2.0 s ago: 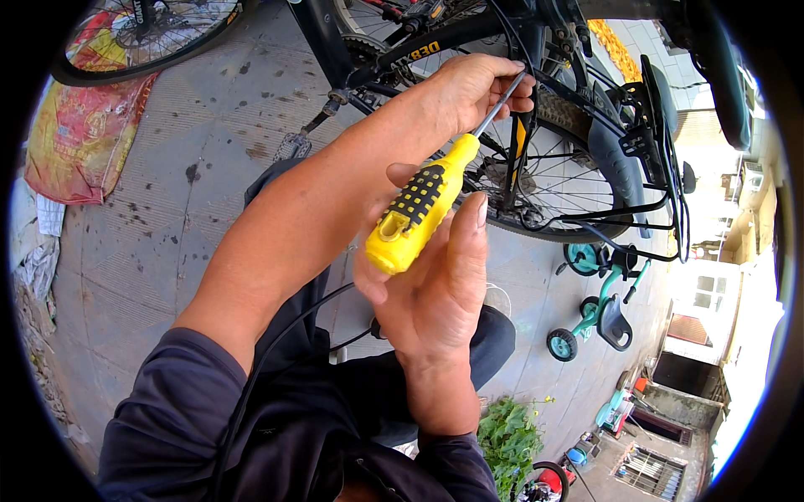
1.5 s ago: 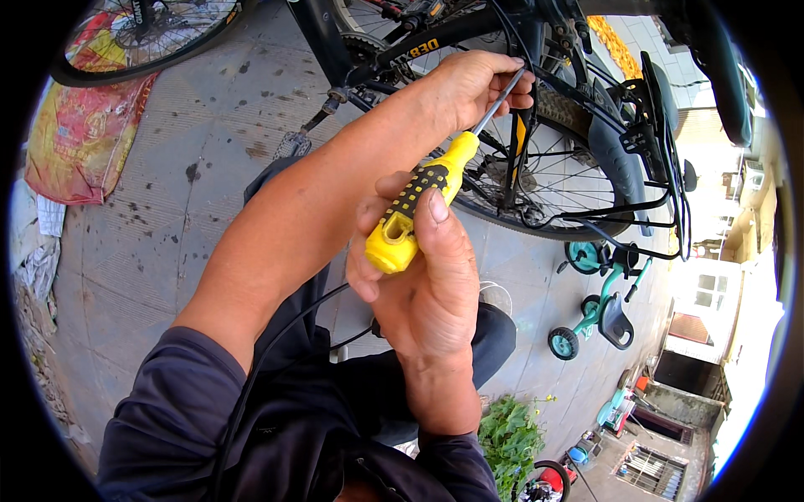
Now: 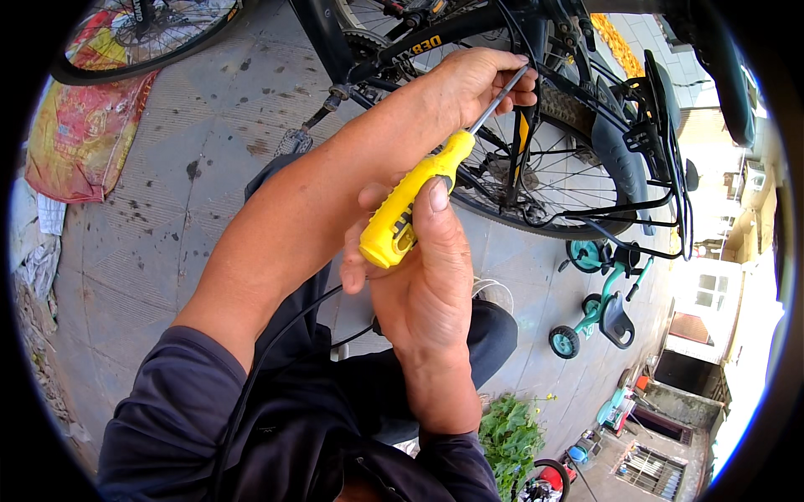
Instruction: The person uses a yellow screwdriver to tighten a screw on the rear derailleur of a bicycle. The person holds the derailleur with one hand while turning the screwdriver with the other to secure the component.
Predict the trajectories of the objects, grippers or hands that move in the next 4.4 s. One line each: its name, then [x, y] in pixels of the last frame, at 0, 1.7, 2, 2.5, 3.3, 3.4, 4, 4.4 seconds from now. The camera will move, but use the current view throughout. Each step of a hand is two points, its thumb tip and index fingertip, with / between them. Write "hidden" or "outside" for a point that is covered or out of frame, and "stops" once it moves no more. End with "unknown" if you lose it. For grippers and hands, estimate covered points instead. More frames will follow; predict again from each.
yellow-handled screwdriver: [436, 174] [437, 169] [449, 169] [463, 170] [470, 169] [471, 168] [465, 171] [457, 173]
left hand: [522, 59]/[530, 75] [524, 60]/[531, 76] [525, 61]/[532, 77] [517, 57]/[524, 68] [507, 51]/[518, 63] [509, 52]/[519, 64] [520, 60]/[526, 74] [520, 61]/[526, 75]
right hand: [449, 188]/[392, 175] [448, 199]/[387, 173] [480, 205]/[404, 157] [466, 188]/[408, 184] [463, 194]/[401, 190] [466, 193]/[403, 189] [484, 198]/[401, 162] [454, 189]/[386, 187]

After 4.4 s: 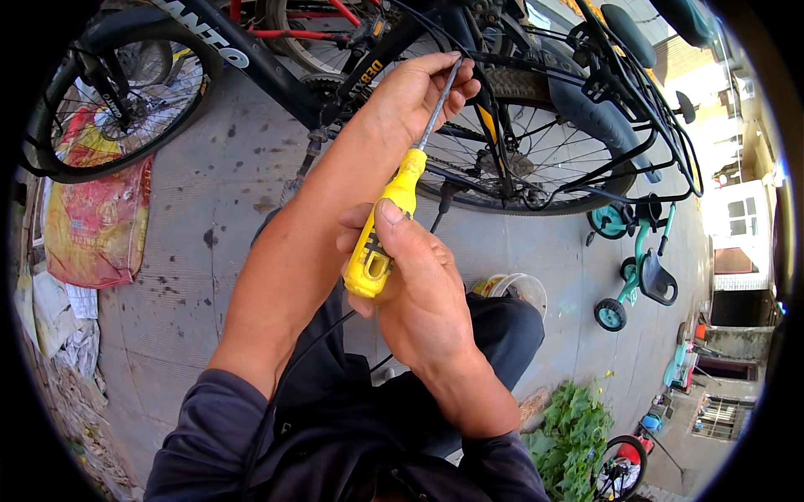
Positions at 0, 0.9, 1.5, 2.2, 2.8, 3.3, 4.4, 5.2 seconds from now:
yellow-handled screwdriver: [402, 190] [395, 186] [390, 185] [384, 186] [404, 180] [404, 188] [394, 182] [392, 184]
right hand: [398, 205]/[347, 220] [398, 212]/[361, 226] [374, 214]/[348, 230] [381, 212]/[348, 237] [421, 199]/[357, 226] [402, 207]/[361, 235] [403, 209]/[344, 222] [406, 203]/[342, 221]

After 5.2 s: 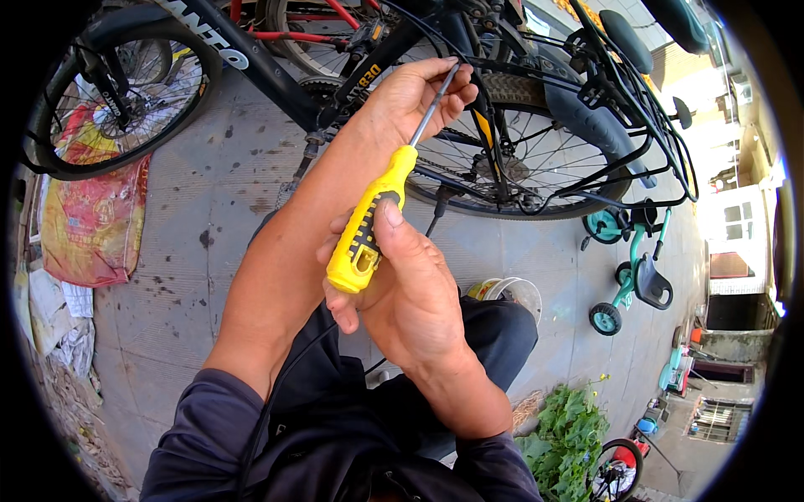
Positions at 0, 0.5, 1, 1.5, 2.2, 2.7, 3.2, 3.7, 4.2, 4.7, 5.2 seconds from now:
yellow-handled screwdriver: [388, 187] [391, 183] [389, 187] [386, 185] [384, 178] [372, 182] [366, 181] [374, 171] [368, 176] [377, 169] [371, 179]
right hand: [403, 206]/[339, 223] [421, 201]/[336, 207] [390, 207]/[326, 226] [393, 201]/[325, 215] [406, 199]/[326, 199] [375, 201]/[315, 211] [353, 211]/[303, 228] [385, 195]/[297, 197] [357, 205]/[302, 232] [388, 194]/[301, 208] [390, 190]/[329, 225]

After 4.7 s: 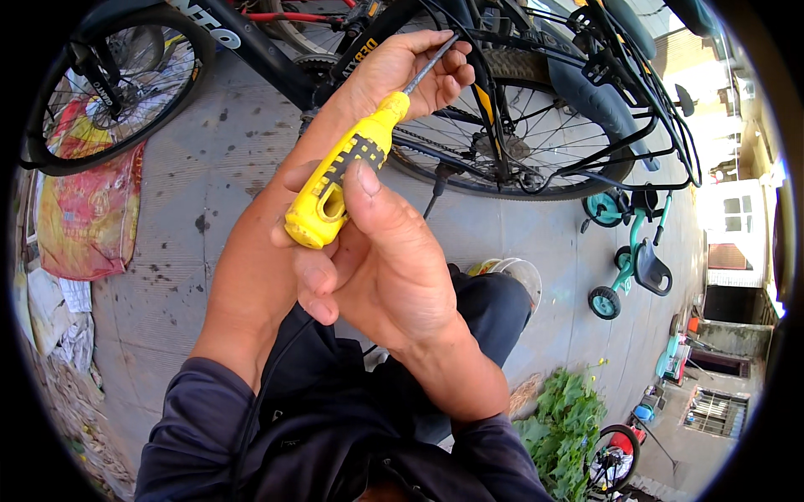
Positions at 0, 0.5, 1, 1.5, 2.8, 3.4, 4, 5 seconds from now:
yellow-handled screwdriver: [371, 136] [365, 148] [354, 142] [359, 146] [357, 144] [365, 156] stops
right hand: [383, 161]/[291, 179] [385, 158]/[321, 198] [397, 150]/[316, 179] [372, 158]/[333, 198] [358, 151]/[300, 187] [337, 150]/[326, 207] [328, 154]/[323, 212] [340, 156]/[330, 198]

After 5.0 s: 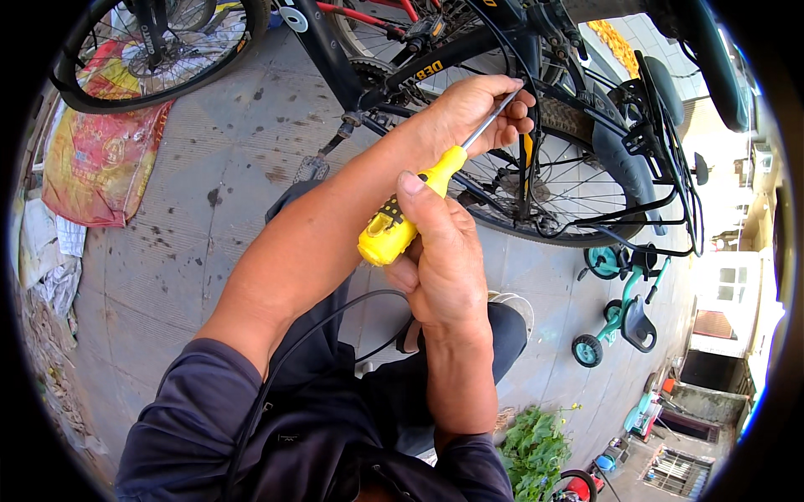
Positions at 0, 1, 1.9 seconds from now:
right hand: [415, 175]/[391, 211] [431, 180]/[392, 211] [436, 179]/[399, 215]

